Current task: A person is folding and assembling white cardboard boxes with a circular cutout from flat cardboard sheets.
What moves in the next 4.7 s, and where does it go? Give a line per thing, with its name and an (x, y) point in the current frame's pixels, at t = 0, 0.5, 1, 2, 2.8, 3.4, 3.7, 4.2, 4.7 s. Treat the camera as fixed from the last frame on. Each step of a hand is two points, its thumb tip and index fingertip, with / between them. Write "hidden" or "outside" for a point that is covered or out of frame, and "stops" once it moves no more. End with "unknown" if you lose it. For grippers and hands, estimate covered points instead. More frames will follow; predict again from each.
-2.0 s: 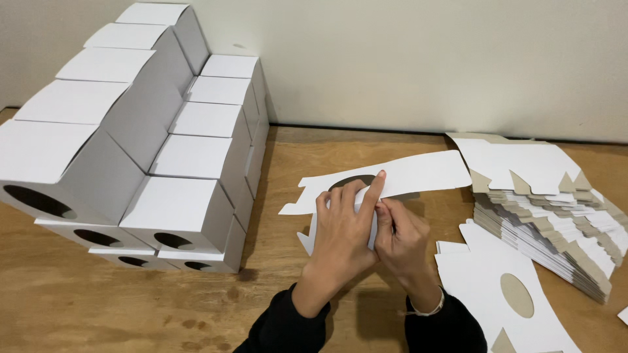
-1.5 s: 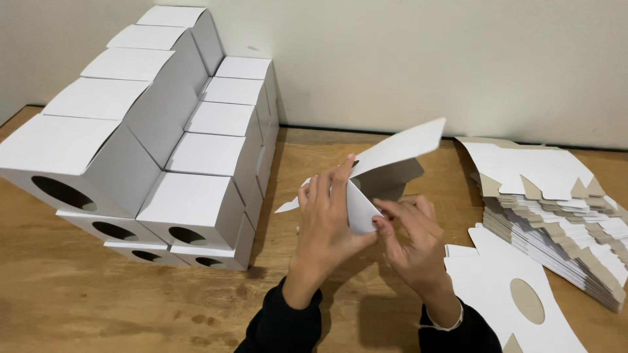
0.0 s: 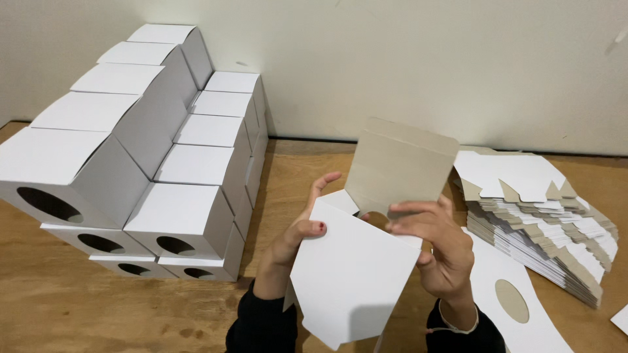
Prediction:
white cardboard box with oval cutout: (361, 250) (363, 234) (349, 243) (353, 230) (373, 243) (359, 233) (366, 235) (365, 241) (360, 247)
left hand: (326, 231)/(342, 181) (366, 230)/(371, 215) (350, 221)/(340, 229) (349, 264)/(348, 215) (364, 239)/(346, 180) (351, 218)/(357, 203) (362, 219)/(363, 219) (365, 220)/(353, 214) (348, 211)/(346, 197)
right hand: (426, 262)/(395, 238) (369, 229)/(371, 232) (395, 241)/(375, 235) (420, 223)/(445, 207) (397, 223)/(399, 209) (379, 227)/(381, 211) (371, 223)/(371, 220) (377, 221)/(385, 218) (385, 209)/(384, 208)

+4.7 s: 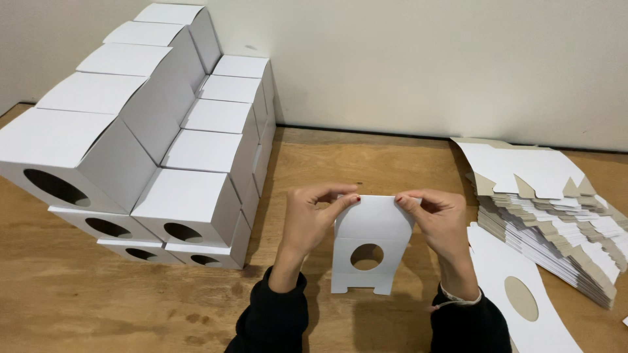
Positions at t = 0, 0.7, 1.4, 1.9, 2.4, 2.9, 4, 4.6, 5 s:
white cardboard box with oval cutout: (371, 241) (371, 238) (374, 241) (372, 240) (371, 241) (371, 244) (380, 230) (373, 229) (381, 241)
left hand: (360, 204)/(359, 189) (367, 209)/(366, 198) (371, 214)/(371, 202) (368, 216)/(364, 202) (365, 214)/(361, 201) (361, 219)/(357, 208) (379, 217)/(385, 202) (377, 221)/(379, 205) (380, 209)/(381, 206)
right hand: (397, 202)/(396, 202) (388, 201)/(383, 201) (395, 203)/(395, 203) (392, 203)/(393, 202) (392, 204)/(393, 204) (384, 208)/(381, 203) (393, 217)/(390, 201) (402, 211)/(393, 204) (410, 212)/(402, 209)

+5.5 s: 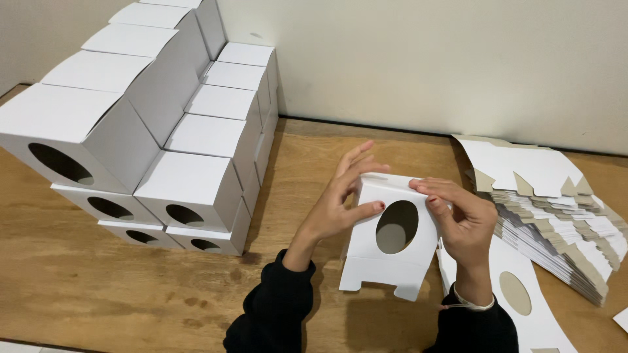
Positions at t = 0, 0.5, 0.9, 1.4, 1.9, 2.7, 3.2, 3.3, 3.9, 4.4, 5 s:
white cardboard box with oval cutout: (391, 230) (381, 227) (380, 229) (382, 231) (411, 223) (368, 187) (367, 175) (374, 177) (386, 184) (370, 175) (367, 187)
left hand: (387, 212)/(389, 173) (367, 197)/(377, 191) (358, 182)/(378, 187) (363, 192)/(370, 177) (353, 241)/(388, 167) (357, 220)/(353, 157) (347, 206)/(359, 156) (350, 205)/(369, 158) (358, 213)/(388, 170) (352, 209)/(365, 156) (351, 220)/(361, 165)
right hand: (429, 201)/(419, 197) (433, 211)/(415, 205) (430, 204)/(414, 202) (423, 218)/(411, 174) (472, 176)/(435, 171) (411, 214)/(412, 185) (381, 208)/(390, 193) (379, 204)/(384, 199) (412, 190)/(398, 209) (374, 208)/(378, 189) (379, 222)/(384, 197)

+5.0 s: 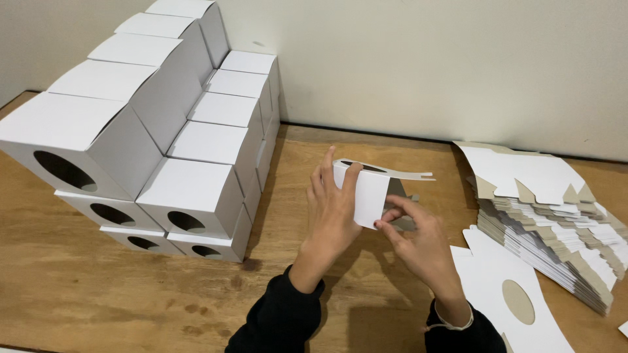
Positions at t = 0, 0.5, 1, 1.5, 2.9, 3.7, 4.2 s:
white cardboard box with oval cutout: (367, 194) (368, 197) (379, 221) (386, 190) (382, 194) (372, 192) (367, 191)
left hand: (352, 227)/(361, 173) (382, 228)/(361, 169) (350, 213)/(359, 181) (409, 254)/(390, 167) (370, 220)/(397, 185) (354, 220)/(382, 177) (351, 223)/(377, 174)
right hand: (379, 230)/(384, 204) (389, 234)/(386, 209) (446, 306)/(427, 246) (430, 200)/(444, 185) (400, 211)/(403, 201) (387, 214)/(394, 224) (388, 230)/(391, 236)

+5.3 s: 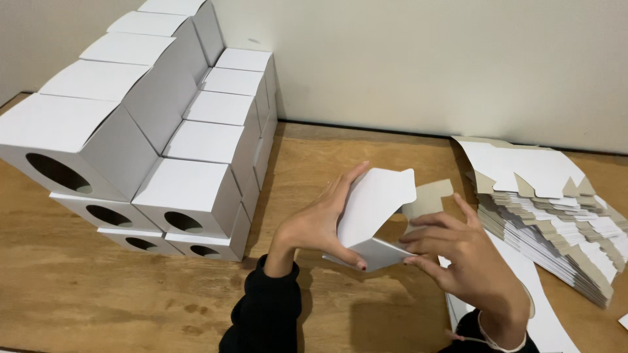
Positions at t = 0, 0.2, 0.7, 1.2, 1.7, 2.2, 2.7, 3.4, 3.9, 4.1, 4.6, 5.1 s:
white cardboard box with oval cutout: (378, 218) (385, 191) (387, 197) (390, 201) (380, 194) (375, 185) (363, 176) (382, 193) (391, 203) (388, 200) (377, 180) (393, 193)
left hand: (367, 273)/(368, 169) (386, 244)/(367, 157) (403, 240)/(405, 178) (379, 246)/(409, 177) (372, 245)/(401, 172) (376, 234)/(387, 160) (374, 223)/(366, 149) (377, 236)/(397, 172) (381, 248)/(414, 185) (378, 244)/(407, 179) (396, 220)/(379, 162) (406, 239)/(383, 162)
right hand: (406, 267)/(404, 259) (432, 229)/(438, 211) (409, 206)/(417, 205) (408, 200)/(407, 192) (403, 196)/(399, 204) (391, 210)/(393, 216) (388, 209)/(393, 220) (405, 221)/(389, 197) (399, 246)/(398, 186) (394, 241)/(404, 186) (437, 211)/(440, 187) (404, 222)/(408, 187)

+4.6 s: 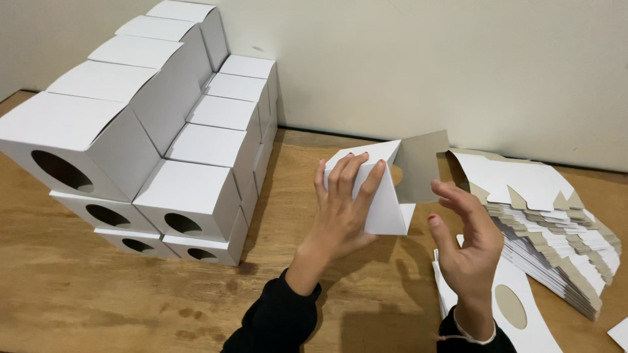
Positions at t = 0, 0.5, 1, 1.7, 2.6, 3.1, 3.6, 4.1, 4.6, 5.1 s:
white cardboard box with oval cutout: (378, 188) (393, 201) (372, 279) (375, 199) (366, 190) (374, 234) (370, 261) (372, 255) (377, 246) (391, 237)
left hand: (395, 228)/(381, 171) (406, 246)/(384, 171) (324, 292)/(384, 199) (364, 245)/(381, 170) (369, 236)/(392, 174) (384, 220)/(378, 194) (378, 229)/(373, 222) (373, 225)/(371, 225) (380, 229)/(374, 236) (391, 233)/(376, 220)
right hand: (435, 220)/(439, 197) (403, 230)/(407, 196) (407, 290)/(386, 276) (414, 209)/(416, 186) (386, 209)/(384, 194) (389, 211)/(388, 221) (390, 231)/(389, 250) (380, 227)/(378, 225) (399, 239)/(399, 247) (403, 225)/(406, 232)

